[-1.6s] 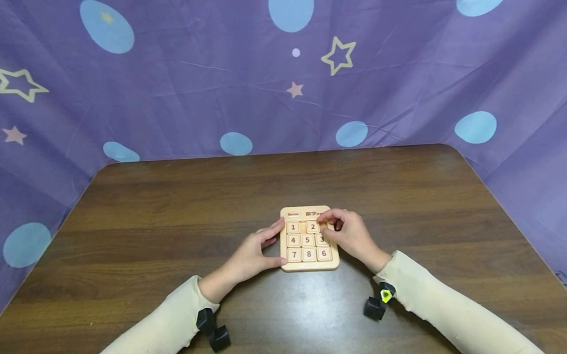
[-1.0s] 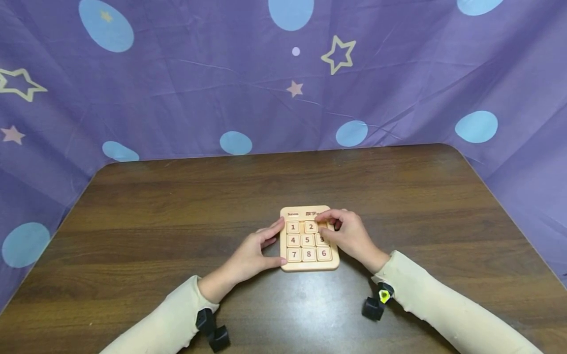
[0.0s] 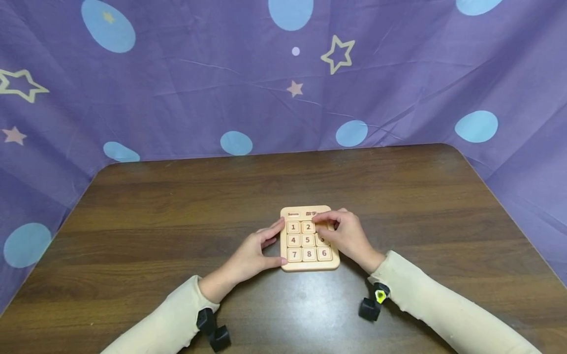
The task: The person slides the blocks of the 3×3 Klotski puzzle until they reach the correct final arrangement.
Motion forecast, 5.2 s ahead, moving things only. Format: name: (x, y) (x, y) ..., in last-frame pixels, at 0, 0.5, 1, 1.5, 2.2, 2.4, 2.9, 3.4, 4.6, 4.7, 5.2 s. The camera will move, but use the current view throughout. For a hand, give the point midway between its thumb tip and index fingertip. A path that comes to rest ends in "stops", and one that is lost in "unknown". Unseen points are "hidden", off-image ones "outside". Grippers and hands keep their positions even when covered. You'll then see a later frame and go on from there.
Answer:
wooden number 3 tile: (322, 241) (322, 241) (322, 241) (322, 241) (322, 241) (322, 240) (322, 238) (322, 235) (320, 229) stops
right hand: (309, 226) (308, 226) (308, 226) (312, 228) (321, 238) (320, 239) (320, 238) (319, 235) (316, 228) stops

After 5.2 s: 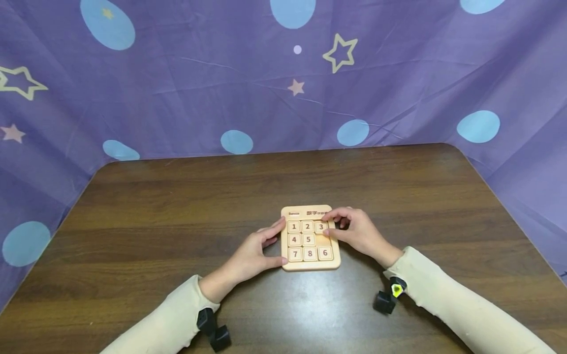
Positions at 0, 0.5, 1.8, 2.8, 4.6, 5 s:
right hand: (317, 227) (317, 226) (318, 235) (324, 253) (321, 248) (320, 246)

